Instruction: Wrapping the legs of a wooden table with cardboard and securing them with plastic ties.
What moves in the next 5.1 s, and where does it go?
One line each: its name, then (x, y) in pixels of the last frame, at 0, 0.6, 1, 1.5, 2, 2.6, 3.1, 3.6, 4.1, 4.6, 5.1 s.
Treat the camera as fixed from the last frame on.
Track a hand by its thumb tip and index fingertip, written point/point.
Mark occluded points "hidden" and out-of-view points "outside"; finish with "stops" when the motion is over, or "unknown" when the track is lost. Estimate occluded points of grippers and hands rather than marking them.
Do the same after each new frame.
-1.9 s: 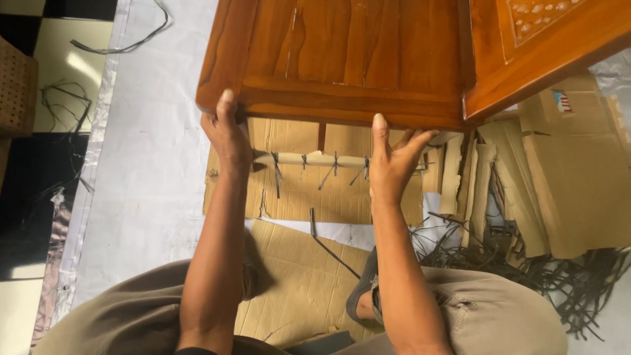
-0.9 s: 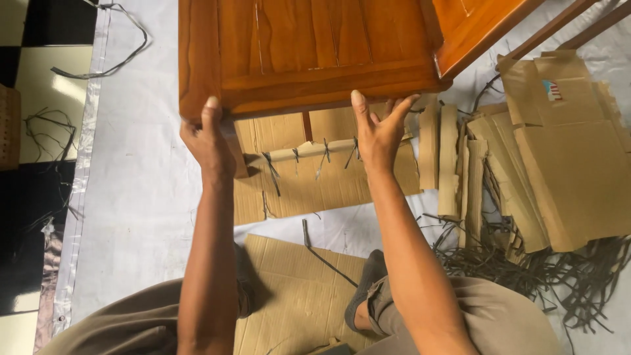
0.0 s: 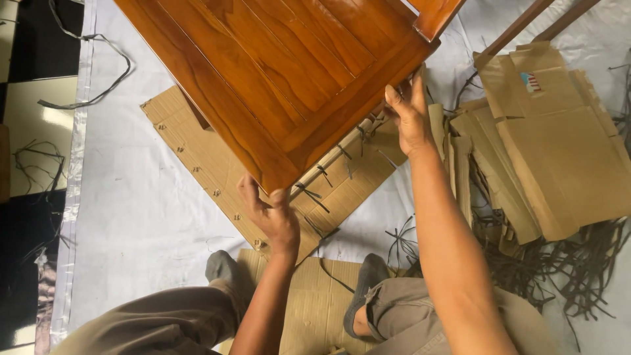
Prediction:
glossy wooden chair: (281, 54) (289, 57) (289, 50) (279, 49) (272, 57) (261, 54) stops
large flat cardboard sheet: (281, 163) (279, 167) (276, 156) (269, 155) (261, 159) (268, 157) stops
folded cardboard strip: (437, 148) (437, 148) (437, 148) (437, 148) (437, 148) (437, 148) (437, 148) (435, 150) (395, 185) (349, 213) (314, 200)
left hand: (283, 188)/(252, 159) (249, 130)/(236, 116) (261, 117)/(246, 100) (275, 116)/(254, 109) (308, 125)/(261, 125) (316, 218)/(313, 220) (327, 244)/(325, 243) (324, 244)/(323, 245) (335, 221)/(333, 216) (333, 227)/(337, 219) (311, 213)/(311, 209)
right hand: (382, 78)/(419, 67) (326, 117)/(385, 105) (336, 101)/(386, 85) (340, 92)/(388, 70) (367, 93)/(405, 68) (375, 181)/(373, 181) (409, 209)/(414, 206) (415, 203)/(415, 201) (350, 244)/(348, 236) (333, 242)/(333, 241) (324, 216)/(327, 200)

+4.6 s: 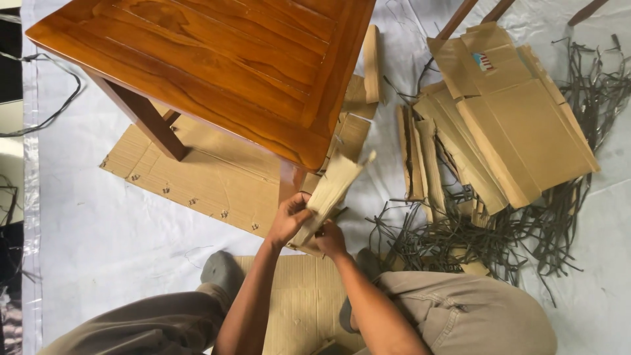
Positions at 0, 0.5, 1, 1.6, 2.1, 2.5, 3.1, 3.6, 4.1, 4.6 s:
folded cardboard strip: (327, 195) (291, 187) stops
left hand: (314, 215)/(317, 207) (290, 204)/(291, 200) (285, 198)/(274, 183) (281, 204)/(273, 187) (274, 218)/(269, 210) (301, 235)/(300, 239) (320, 248)/(317, 251) stops
right hand: (316, 233)/(317, 231) (304, 207)/(305, 190) (301, 201)/(312, 183) (301, 203)/(309, 184) (307, 204)/(316, 186) (327, 204)/(323, 202) (381, 233)/(379, 229) (338, 241)/(339, 238) (365, 235)/(365, 235) (361, 238)/(363, 228)

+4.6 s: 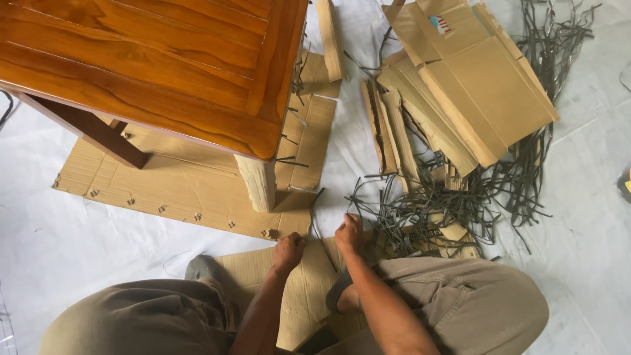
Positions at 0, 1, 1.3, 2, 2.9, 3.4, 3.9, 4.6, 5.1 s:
folded cardboard strip: (257, 182) (257, 182) (257, 182) (243, 171) (247, 179) (243, 187) (242, 182) stops
black plastic tie: (353, 209) (300, 194) (290, 195) (267, 169) (233, 157) (227, 162) (235, 175) (249, 177) (254, 181)
left hand: (302, 242)/(301, 244) (288, 194)/(287, 191) (268, 196)/(263, 200) (252, 173)/(222, 153) (231, 151)/(229, 138) (222, 167)/(218, 159) (230, 186)/(230, 176) (250, 184)/(248, 183) (251, 184)/(252, 186)
right hand: (343, 224)/(344, 214) (310, 190)/(309, 193) (311, 172)/(311, 176) (276, 159)/(271, 159) (241, 186)/(244, 143) (239, 178)/(257, 140) (238, 173)/(273, 164) (251, 177)/(267, 173) (262, 188)/(262, 182)

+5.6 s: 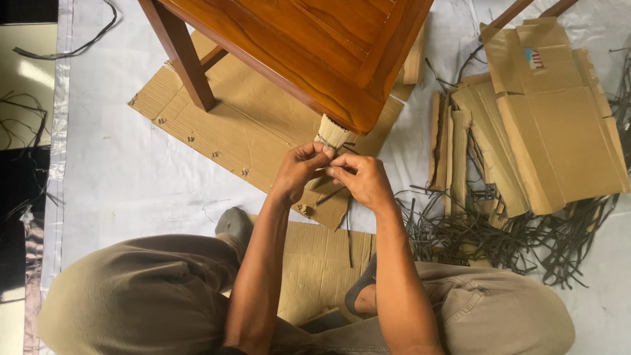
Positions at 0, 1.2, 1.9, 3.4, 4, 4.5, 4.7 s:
left hand: (334, 153)/(331, 155) (330, 161)/(328, 155) (331, 157)/(327, 153) (329, 146)/(327, 148) (326, 156)/(326, 144) (324, 163)/(320, 167) (320, 157)/(317, 166)
right hand: (331, 173)/(328, 166) (328, 153)/(328, 154) (327, 164)/(321, 157) (334, 152)/(336, 155) (331, 155)/(331, 151) (334, 155)/(333, 152) (337, 153)/(336, 150)

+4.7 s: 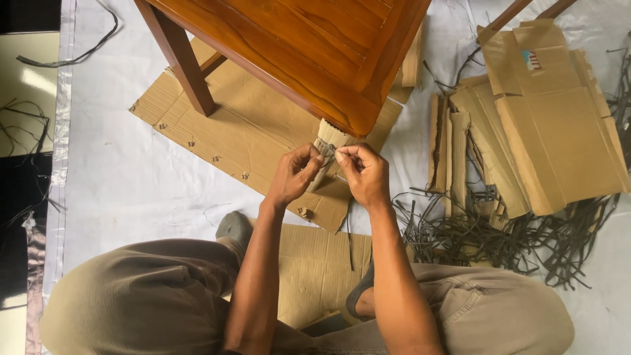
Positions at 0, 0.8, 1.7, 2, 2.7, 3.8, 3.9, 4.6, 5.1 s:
left hand: (322, 160)/(319, 169) (319, 148)/(320, 157) (313, 145)/(317, 154) (334, 154)/(329, 166) (322, 147)/(333, 147) (327, 151)/(331, 149) (328, 151)/(330, 149) (327, 152)/(328, 152) (328, 158)/(330, 155)

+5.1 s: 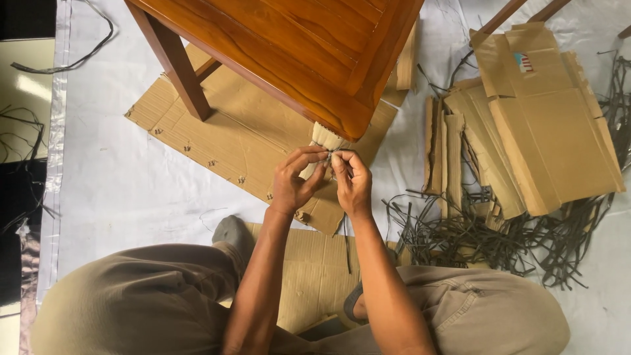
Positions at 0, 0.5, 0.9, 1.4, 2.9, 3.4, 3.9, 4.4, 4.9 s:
black plastic tie: hidden hidden hidden hidden (398, 202) (398, 202) (395, 200) (363, 200) (338, 203)
left hand: (324, 162)/(326, 159) (318, 156)/(320, 154) (312, 152)/(312, 150) (311, 150)/(312, 148) (335, 224)/(330, 226) (342, 211)/(336, 214) (337, 213)/(333, 216) (336, 210)/(334, 210) (326, 212)/(326, 209)
right hand: (334, 158)/(328, 158) (341, 154)/(339, 154) (352, 152)/(350, 154) (355, 152)/(353, 158) (396, 207)/(402, 204) (380, 201)/(389, 190) (389, 204)/(401, 198) (330, 222)/(331, 229) (346, 197)/(342, 192)

